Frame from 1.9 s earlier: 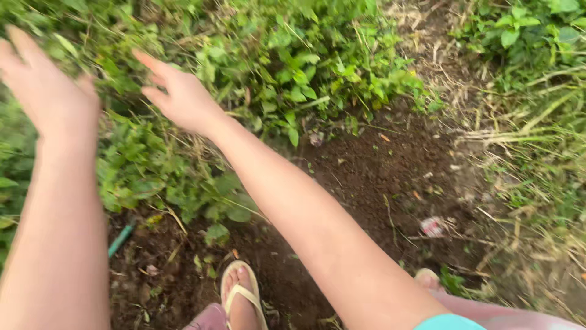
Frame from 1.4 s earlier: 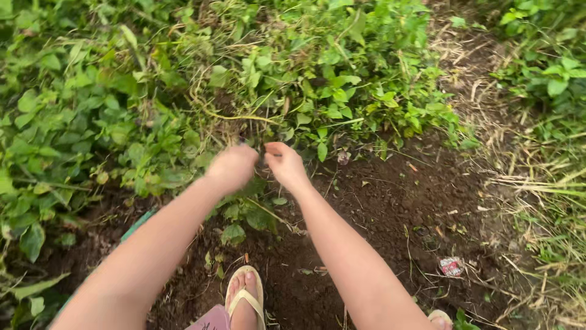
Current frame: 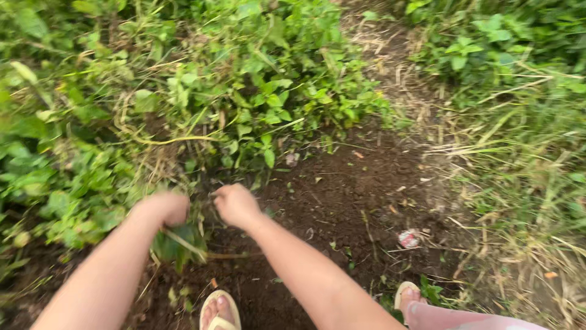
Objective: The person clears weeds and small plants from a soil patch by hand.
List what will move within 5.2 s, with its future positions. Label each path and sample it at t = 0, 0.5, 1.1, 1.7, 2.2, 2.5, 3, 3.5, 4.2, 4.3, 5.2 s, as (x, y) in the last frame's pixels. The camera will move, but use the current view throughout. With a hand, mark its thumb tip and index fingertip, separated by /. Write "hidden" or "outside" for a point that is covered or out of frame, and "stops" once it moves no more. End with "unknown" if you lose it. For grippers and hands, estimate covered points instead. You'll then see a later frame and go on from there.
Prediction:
broad-leaved weed stalk: (179, 243) (67, 102) hidden hidden hidden hidden hidden hidden hidden hidden hidden
long leafy vine bunch: hidden hidden (209, 185) (197, 159) (79, 161) outside hidden hidden hidden hidden hidden
dark green leafy weed: hidden hidden hidden hidden hidden (218, 216) (197, 245) (90, 156) hidden hidden hidden
bushy weed clump: hidden hidden hidden hidden hidden hidden hidden (186, 149) (213, 159) (187, 158) (122, 202)
left hand: (175, 218)/(174, 219) (33, 94)/(8, 91) (215, 175)/(172, 133) (177, 148)/(165, 134) (42, 105)/(7, 92) (81, 110)/(40, 78) (183, 229)/(212, 202) (136, 182)/(134, 171) (211, 161)/(204, 151) (220, 156)/(208, 135) (181, 256)/(183, 253)
right hand: (217, 200)/(217, 196) (235, 172)/(237, 169) (245, 174)/(246, 162) (241, 162)/(235, 159) (233, 165)/(230, 158) (237, 173)/(235, 166) (242, 173)/(240, 170) (230, 180)/(232, 178) (239, 173)/(241, 167) (242, 175)/(236, 169) (220, 172)/(227, 151)

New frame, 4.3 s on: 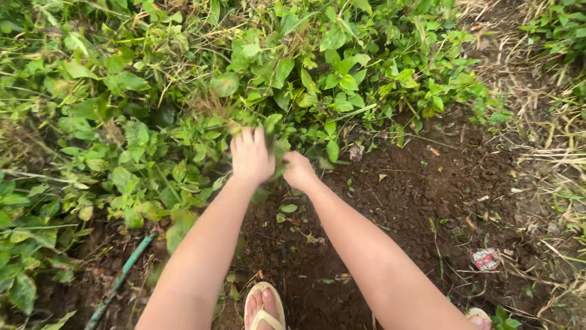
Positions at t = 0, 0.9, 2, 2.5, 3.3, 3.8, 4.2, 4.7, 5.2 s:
bushy weed clump: (233, 151) (173, 191) hidden hidden hidden hidden hidden hidden hidden
leafy weed with fibrous roots: hidden hidden (254, 234) (254, 234) (250, 229) (269, 210) (274, 207) (200, 181) hidden
left hand: (267, 150)/(255, 128) (226, 251)/(228, 246) (251, 166)/(250, 163) (259, 164)/(261, 154) (252, 190)/(248, 188) (262, 185)/(264, 186) (275, 184)/(278, 183) (186, 170)/(182, 171) (164, 124)/(164, 117)
right hand: (289, 169)/(283, 162) (267, 166)/(275, 142) (269, 166)/(269, 166) (279, 168)/(280, 164) (306, 190)/(308, 187) (313, 180)/(308, 187) (283, 186)/(282, 182) (245, 213)/(238, 193) (285, 198)/(281, 195)

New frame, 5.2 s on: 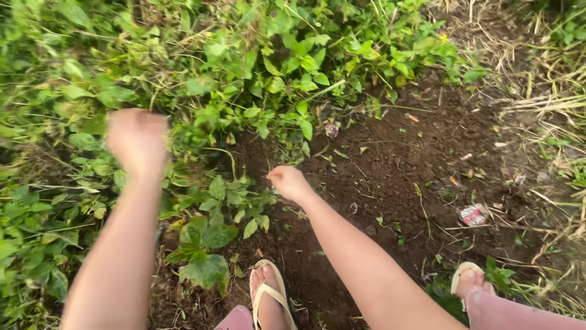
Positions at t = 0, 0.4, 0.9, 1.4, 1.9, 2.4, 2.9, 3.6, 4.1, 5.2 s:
small thin weed sprigs: hidden hidden (303, 163) (300, 163) (295, 160) (296, 161) (275, 150) (76, 126) hidden hidden
left hand: (143, 119)/(143, 113) (263, 193)/(262, 168) (237, 199)/(236, 193) (268, 154)/(269, 151) (276, 148)/(276, 136) (282, 148)/(278, 157) (256, 135)/(255, 138) (108, 131)/(107, 133) (230, 148)/(232, 142) (305, 172)/(303, 157)
right hand: (273, 179)/(270, 177) (283, 180)/(271, 169) (282, 200)/(283, 200) (304, 158)/(307, 156) (300, 158)/(301, 155) (303, 158)/(304, 156) (282, 157)/(281, 154) (214, 168)/(212, 154) (269, 178)/(265, 161) (324, 168)/(322, 157)

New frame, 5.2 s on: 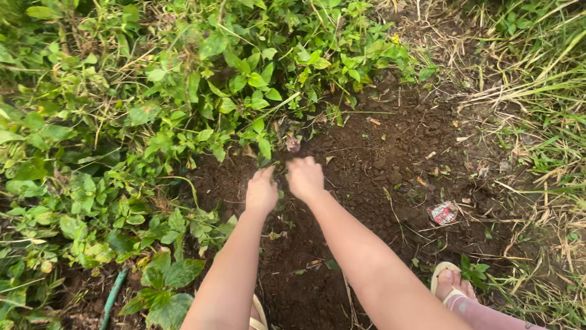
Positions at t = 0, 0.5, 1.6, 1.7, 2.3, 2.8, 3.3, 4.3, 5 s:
handful of small rooted weeds: hidden hidden hidden hidden (239, 131) (223, 176) (228, 181) (262, 191) (258, 183)
left hand: (273, 184)/(270, 168) (262, 189)/(252, 180) (251, 166)/(251, 177) (251, 166)/(249, 180) (246, 157)/(248, 133) (257, 160)/(255, 154) (260, 153)/(258, 156) (254, 172)/(252, 178) (254, 195)/(252, 188)
right hand: (293, 177)/(290, 166) (286, 194)/(288, 192) (263, 154)/(269, 147) (257, 150)/(262, 153) (279, 167)/(283, 168) (304, 184)/(301, 180) (298, 166)/(305, 174) (308, 183)/(309, 181) (259, 180)/(258, 176)

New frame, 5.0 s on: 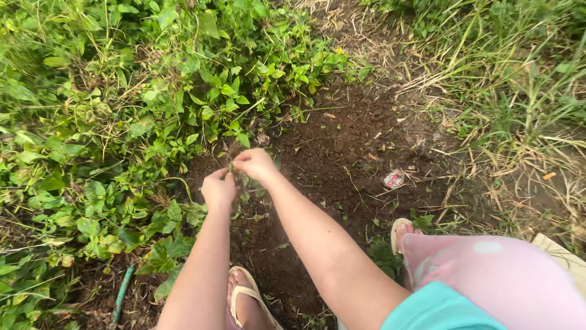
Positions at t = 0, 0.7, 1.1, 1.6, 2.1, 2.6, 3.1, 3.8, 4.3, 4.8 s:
handful of small rooted weeds: (234, 168) (226, 184) outside hidden hidden hidden hidden hidden hidden hidden
weed with soil-covered root ball: hidden hidden hidden hidden hidden hidden hidden hidden (275, 94) (282, 110)
left hand: (230, 176)/(230, 172) (206, 173)/(205, 179) outside (53, 164)/(41, 169) (215, 158)/(214, 160) (226, 144)/(225, 147) (228, 139)/(229, 145) (221, 133)/(219, 138) (233, 136)/(234, 142) (232, 134)/(234, 140)
right hand: (235, 165)/(234, 163) (227, 171)/(231, 165) outside (101, 128)/(109, 130) (228, 163)/(225, 157) (262, 139)/(263, 133) (264, 133)/(267, 131) (247, 113)/(250, 115) (263, 122)/(263, 113) (274, 123)/(273, 114)

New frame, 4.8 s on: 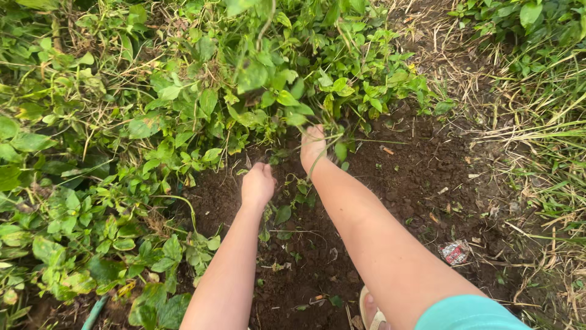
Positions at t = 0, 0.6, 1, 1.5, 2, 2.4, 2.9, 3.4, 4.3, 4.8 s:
weed with soil-covered root ball: (325, 138) (327, 137) (214, 133) (167, 178) outside hidden hidden hidden hidden hidden
tall leafy weed: hidden hidden hidden hidden hidden hidden (258, 109) (258, 109) (287, 102) (282, 124)
left hand: (268, 165)/(267, 170) (265, 163)/(262, 170) (211, 199)/(210, 198) (137, 223)/(145, 223) outside (112, 170)/(72, 165) (183, 229)/(159, 195) (203, 209)/(201, 183) (248, 173)/(242, 170) (246, 171)/(236, 171)
right hand: (313, 151)/(312, 138) (318, 149)/(320, 149) (224, 138)/(233, 147) (158, 176)/(154, 190) outside (136, 152)/(131, 132) (222, 214)/(203, 171) (235, 204)/(235, 189) (273, 149)/(273, 138) (276, 152)/(273, 145)

